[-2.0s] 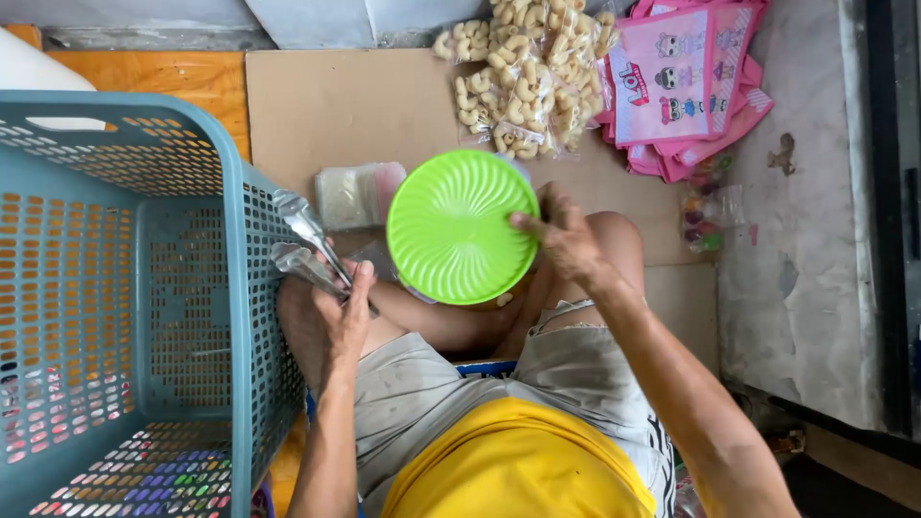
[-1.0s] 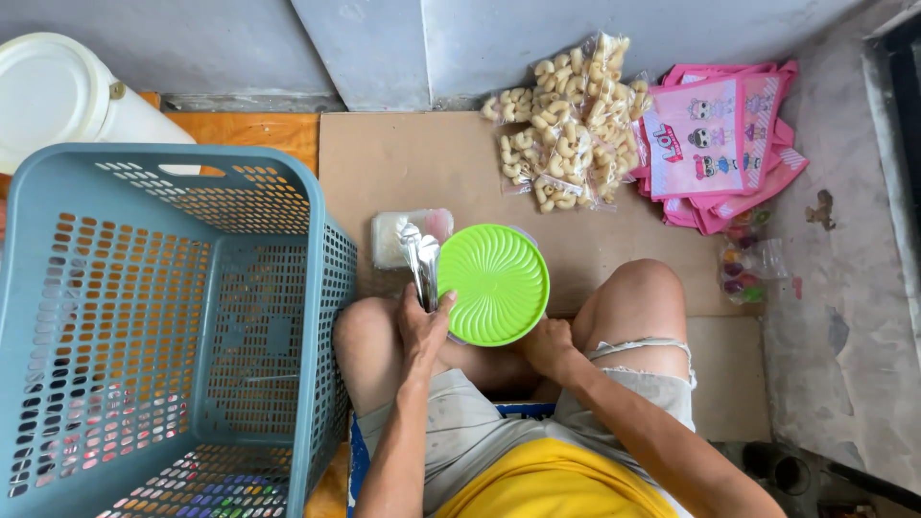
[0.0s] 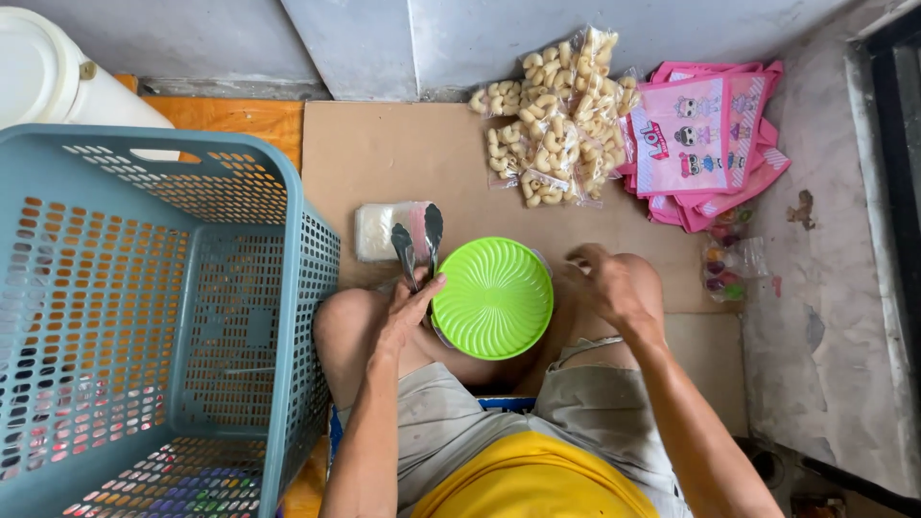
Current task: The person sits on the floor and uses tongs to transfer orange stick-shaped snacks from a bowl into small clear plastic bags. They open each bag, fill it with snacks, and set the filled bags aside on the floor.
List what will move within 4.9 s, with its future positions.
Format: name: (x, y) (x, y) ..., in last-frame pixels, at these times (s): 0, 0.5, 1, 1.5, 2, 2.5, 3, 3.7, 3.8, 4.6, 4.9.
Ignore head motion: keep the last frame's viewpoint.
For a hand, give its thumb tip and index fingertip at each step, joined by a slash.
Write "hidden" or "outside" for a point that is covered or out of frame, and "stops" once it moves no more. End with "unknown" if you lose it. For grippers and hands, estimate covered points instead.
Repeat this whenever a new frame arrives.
green round lid: (492, 298) (513, 313) (513, 307) (517, 312) (724, 313) (688, 342) stops
purple bowl of orange snacks: (491, 299) (504, 313) (505, 307) (459, 296) (496, 295) stops
metal tongs: (419, 252) (415, 258) (411, 263) (413, 256) (416, 243) (503, 249) (649, 308) (659, 291) (661, 292) (666, 293) (669, 292)
left hand: (443, 276)/(432, 275) (452, 298)/(433, 284) (447, 292)/(437, 282) (447, 283)/(445, 280) (433, 277)/(435, 266) (497, 292)/(494, 272) (416, 248)/(420, 246) (413, 271)/(415, 273) (414, 277)/(417, 280) (389, 269)/(392, 258) (424, 228)/(430, 202)
right hand: (563, 270)/(564, 256) (570, 331)/(578, 328) (475, 280)/(466, 277) (484, 300)/(470, 281) (736, 341)/(761, 359) (655, 327)/(671, 298) (643, 305)/(636, 288) (672, 288)/(633, 274) (676, 288)/(634, 274) (686, 290)/(633, 273) (695, 288)/(634, 270)

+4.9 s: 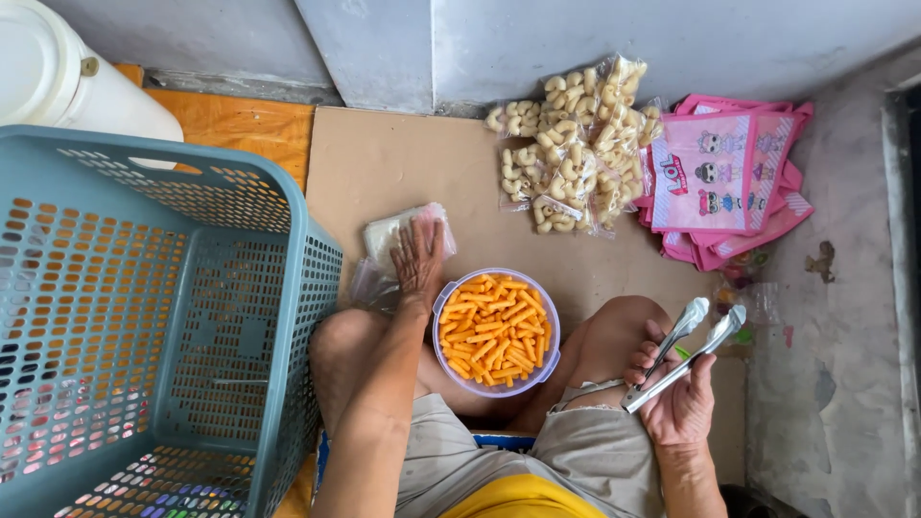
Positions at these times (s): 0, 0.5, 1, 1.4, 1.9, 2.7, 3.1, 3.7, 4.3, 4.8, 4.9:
metal tongs: (684, 354) (683, 352) (687, 351) (693, 358) (697, 359) (696, 362) (565, 384) (522, 404) (511, 411) (502, 404) (505, 401)
small clear plastic bag: hidden hidden hidden hidden hidden (366, 290) (424, 322) (443, 339) (441, 368) (466, 375) (472, 385)
stack of clear zip bags: (407, 236) (392, 233) (388, 243) stops
left hand: (429, 250)/(436, 225) (399, 266)/(428, 255) (398, 293)/(402, 293) (399, 296)/(402, 299) (398, 276)/(381, 280) (389, 248)/(351, 266) (443, 322)/(412, 279) (416, 353)/(425, 332) (454, 354)/(447, 360) (507, 391)/(485, 369) (519, 413)/(491, 385)
right hand: (713, 355)/(648, 325) (717, 354)/(648, 320) (721, 356)/(652, 321) (730, 364)/(656, 324) (731, 366)/(659, 327) (727, 368)/(659, 325) (567, 394)/(554, 366) (524, 416)/(513, 396) (509, 435)/(512, 407) (503, 425)/(510, 390) (508, 425)/(523, 379)

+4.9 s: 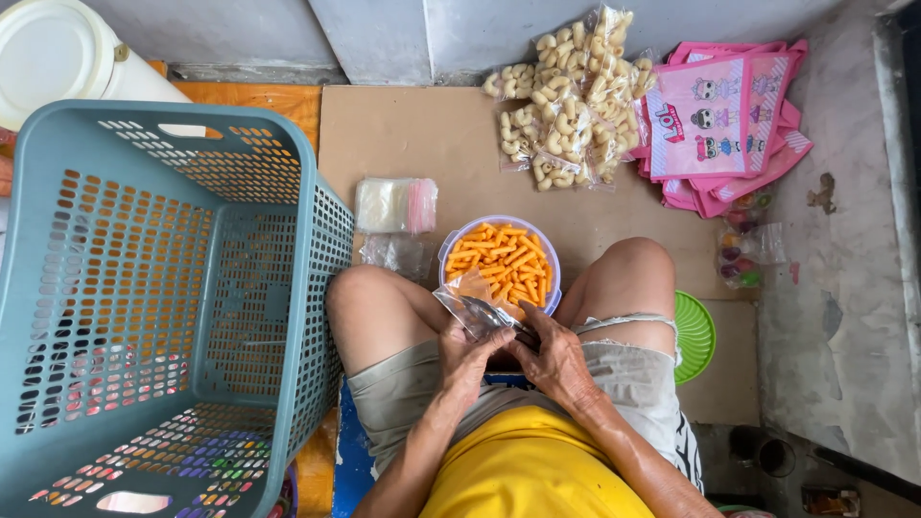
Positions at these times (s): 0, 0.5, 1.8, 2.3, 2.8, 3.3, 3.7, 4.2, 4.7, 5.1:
metal tongs: (504, 321) (500, 330) (547, 284) (543, 308) (540, 264) (537, 315) (508, 308) (550, 311) (568, 234) (560, 293)
small clear plastic bag: (472, 308) (452, 315) (424, 301) (425, 296) (426, 298) (425, 290) stops
left hand: (516, 329)/(491, 309) (452, 299)/(445, 286) (416, 275)/(422, 274) (412, 275)/(423, 274) (413, 277)/(422, 274) (402, 274)/(417, 269) (455, 277)/(419, 267) (448, 280)/(446, 271) stops
right hand: (507, 342)/(520, 301) (501, 349)/(507, 317) (556, 289)/(550, 277) (547, 317)/(545, 305) (538, 270)/(544, 261) (534, 325)/(529, 304) (511, 320)/(507, 294) (543, 320)/(549, 299) (579, 239)/(566, 236) (566, 297)/(560, 294)

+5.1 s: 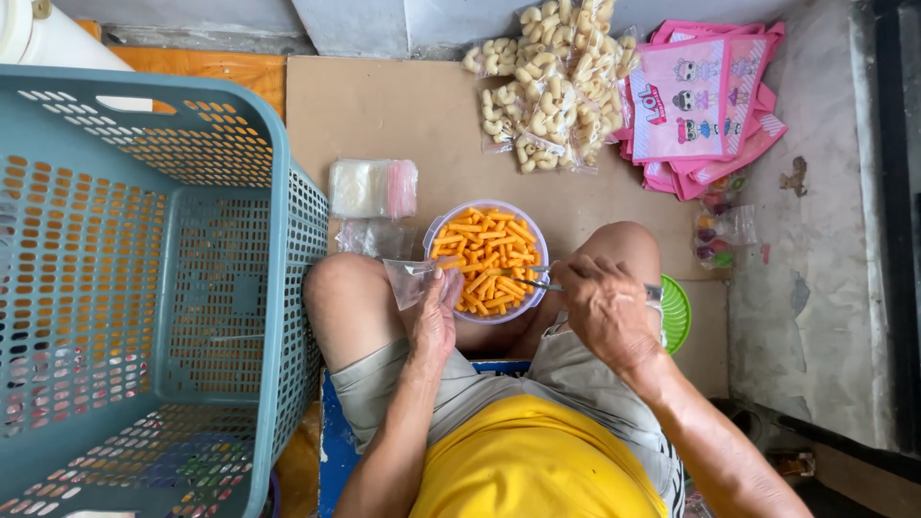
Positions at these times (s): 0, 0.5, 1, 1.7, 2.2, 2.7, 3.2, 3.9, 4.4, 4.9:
metal tongs: (558, 282) (514, 288) (528, 286) (533, 290) (526, 294) (535, 298) (565, 268) (555, 252) (546, 269) (545, 283)
left hand: (441, 266)/(437, 256) (463, 270)/(447, 255) (453, 266)/(441, 255) (444, 261)/(443, 254) (453, 267)/(453, 255) (438, 271)/(440, 262) (441, 267)/(444, 269) stops
right hand: (564, 286)/(557, 282) (532, 297)/(520, 285) (539, 296)/(538, 289) (534, 309)/(532, 279) (528, 309)/(525, 281) (530, 315)/(535, 286) (564, 277)/(566, 268) (568, 263)/(557, 255) (548, 285)/(544, 266) (543, 297)/(538, 275)

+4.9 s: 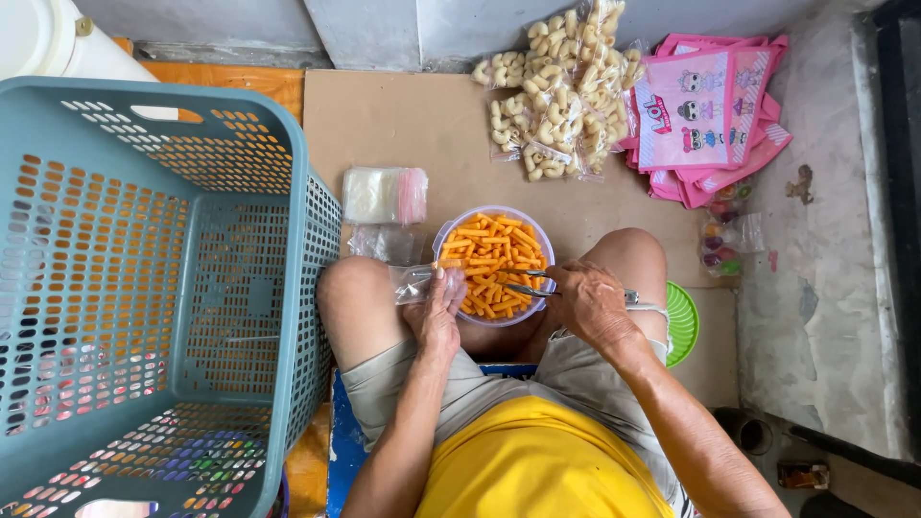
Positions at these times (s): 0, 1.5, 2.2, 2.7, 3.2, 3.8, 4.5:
metal tongs: (550, 286) (524, 294) (553, 256) (548, 275) (509, 290) (542, 272) (537, 284)
right hand: (548, 300)/(543, 279) (520, 312)/(523, 285) (561, 267)/(560, 257) (554, 288)/(554, 274) (522, 295)/(514, 286) (547, 283)/(545, 272) (546, 289)/(538, 282)

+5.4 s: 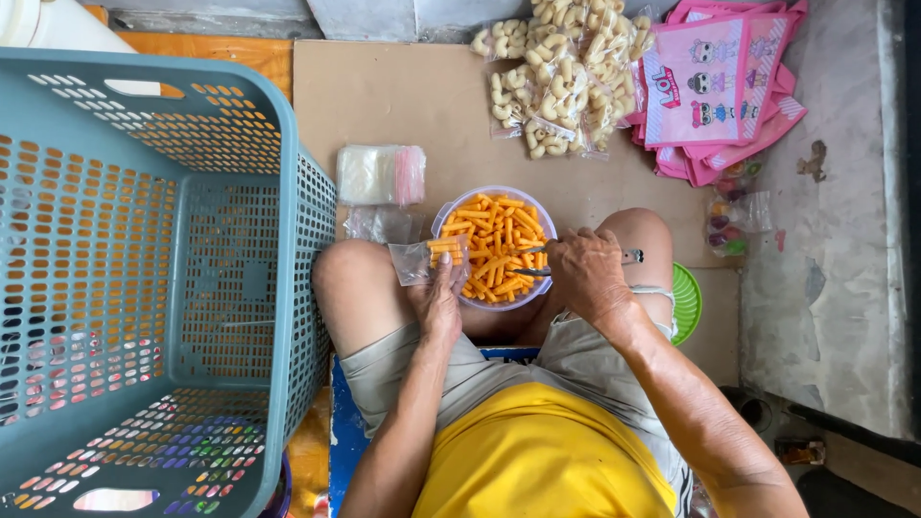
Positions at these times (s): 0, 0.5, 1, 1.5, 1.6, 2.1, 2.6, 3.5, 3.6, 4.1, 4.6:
metal tongs: (553, 259) (545, 264) (523, 266) (510, 271) (509, 270) (544, 264) (535, 275) (525, 277) (527, 280) stops
left hand: (448, 251)/(437, 242) (451, 248)/(441, 242) (452, 252)/(443, 240) (468, 253)/(449, 233) (454, 255)/(441, 240) (440, 249)/(445, 243) (438, 252)/(440, 245) (464, 252)/(460, 250) (452, 251)/(450, 249) (431, 251)/(450, 239) (441, 254)/(455, 241)
right hand: (561, 271)/(557, 262) (558, 273)/(553, 271) (539, 273)/(533, 270) (524, 280)/(518, 274) (525, 279)/(518, 273) (549, 279)/(544, 259) (538, 289)/(533, 269) (529, 296)/(524, 265) (535, 298)/(531, 269) (536, 308)/(539, 277) (537, 310)/(544, 277)

